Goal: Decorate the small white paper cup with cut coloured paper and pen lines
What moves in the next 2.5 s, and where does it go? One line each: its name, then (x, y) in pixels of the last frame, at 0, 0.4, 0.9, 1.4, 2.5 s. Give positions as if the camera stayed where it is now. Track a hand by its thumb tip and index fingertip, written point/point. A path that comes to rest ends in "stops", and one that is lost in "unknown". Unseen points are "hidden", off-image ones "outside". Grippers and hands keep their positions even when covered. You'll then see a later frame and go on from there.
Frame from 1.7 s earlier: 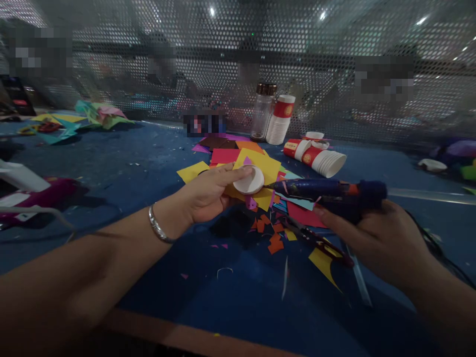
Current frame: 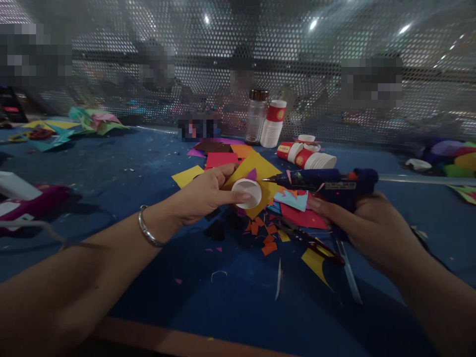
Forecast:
right hand: (304, 198)/(310, 214) (305, 201)/(316, 223) (309, 203)/(316, 220) (310, 203)/(315, 220) (314, 206)/(337, 231)

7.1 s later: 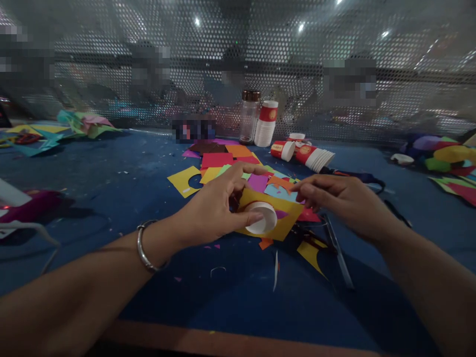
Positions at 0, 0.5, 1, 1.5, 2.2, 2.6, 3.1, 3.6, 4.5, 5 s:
small white paper cup with yellow paper and purple cutouts: (262, 216) (265, 197) (266, 183) (239, 171) (240, 173) (243, 179) (275, 200) (275, 196) (262, 186) (265, 190)
dark scissors with red handles: (309, 236) (309, 236) (309, 236) (309, 236) (309, 236) (302, 226) hidden hidden (293, 190) (294, 191)
left hand: (266, 217)/(264, 175) (267, 226)/(259, 197) (260, 190)/(256, 181) (231, 164)/(234, 164) (234, 168)/(241, 163) (246, 181)/(243, 172) (278, 202)/(274, 190) (277, 196)/(272, 186) (271, 188)/(256, 178) (276, 195)/(264, 183)
right hand: (295, 188)/(292, 200) (286, 196)/(290, 207) (281, 200)/(289, 210) (290, 206)/(300, 213) (291, 228)/(303, 230) (291, 218)/(303, 221) (283, 197)/(287, 199) unknown

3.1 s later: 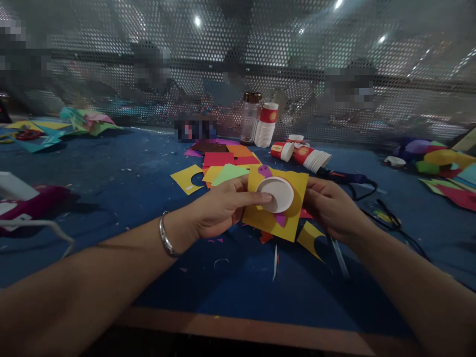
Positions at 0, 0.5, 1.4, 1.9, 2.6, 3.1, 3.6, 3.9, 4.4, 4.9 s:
small white paper cup with yellow paper and purple cutouts: (275, 196) (276, 193) (263, 184) (266, 187) (267, 190) (267, 191) (267, 194) stops
left hand: (278, 198)/(274, 187) (278, 192)/(273, 184) (272, 185)/(258, 176) (276, 191)/(265, 181) (277, 194)/(268, 184) (276, 195)/(270, 188) (275, 200)/(272, 195) (274, 200)/(268, 195) (271, 200)/(263, 190) (274, 203)/(264, 196)

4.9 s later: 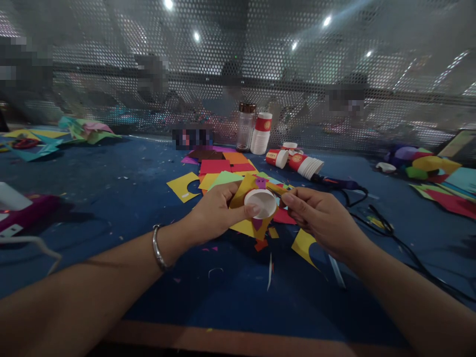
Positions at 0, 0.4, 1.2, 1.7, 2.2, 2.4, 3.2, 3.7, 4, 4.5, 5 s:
small white paper cup with yellow paper and purple cutouts: (259, 204) (259, 206) (251, 196) (263, 218) (261, 223) (261, 224) (252, 198) (257, 207) stops
dark scissors with red handles: (282, 197) (282, 200) (289, 193) (292, 188) (289, 193) (289, 194) (281, 196) (281, 199) stops
left hand: (267, 210)/(258, 203) (269, 212)/(260, 206) (258, 200)/(244, 178) (261, 223)/(266, 186) (264, 226)/(270, 197) (263, 226)/(268, 202) (255, 200)/(250, 175) (262, 208)/(258, 183) (264, 211)/(261, 185) (263, 214)/(263, 189) (264, 209)/(249, 175)
right hand: (279, 193)/(285, 212) (279, 195)/(288, 214) (289, 187)/(293, 207) (282, 193)/(285, 204) (275, 201)/(276, 207) (274, 201)/(278, 209) (284, 195)/(291, 216) (280, 197)/(277, 214) (278, 199)/(280, 218) (277, 201)/(279, 218) (278, 200)/(286, 219)

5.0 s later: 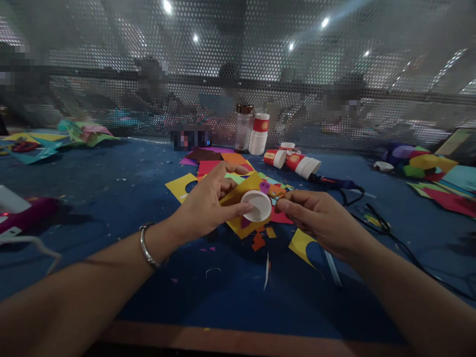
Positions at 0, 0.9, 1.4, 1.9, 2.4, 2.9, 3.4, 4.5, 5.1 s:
left hand: (260, 209)/(246, 175) (260, 210)/(249, 174) (259, 212)/(250, 173) (257, 217)/(252, 176) (257, 217)/(254, 175) (257, 217)/(254, 175) (252, 221)/(247, 205) (252, 218)/(249, 193) (253, 214)/(248, 189)
right hand: (273, 199)/(282, 218) (270, 203)/(275, 219) (269, 206)/(274, 220) (266, 213)/(271, 220) (265, 215)/(270, 220) (265, 216)/(271, 221) (269, 204)/(274, 217) (273, 201)/(278, 216) (275, 200)/(280, 216)

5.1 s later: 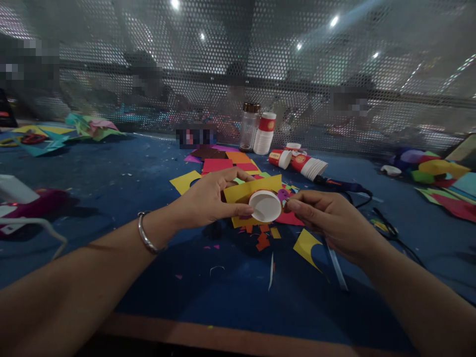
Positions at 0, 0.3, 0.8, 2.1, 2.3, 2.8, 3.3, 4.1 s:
left hand: (260, 213)/(255, 188) (259, 211)/(253, 184) (259, 209)/(251, 183) (260, 214)/(255, 192) (261, 217)/(258, 192) (263, 217)/(262, 182) (261, 213)/(255, 174) (263, 202)/(257, 190)
right hand: (283, 200)/(286, 217) (285, 199)/(289, 217) (286, 199)/(287, 216) (284, 203)/(282, 215) (282, 204)/(280, 215) (278, 212)/(286, 220) (281, 204)/(287, 219) (285, 202)/(284, 212)

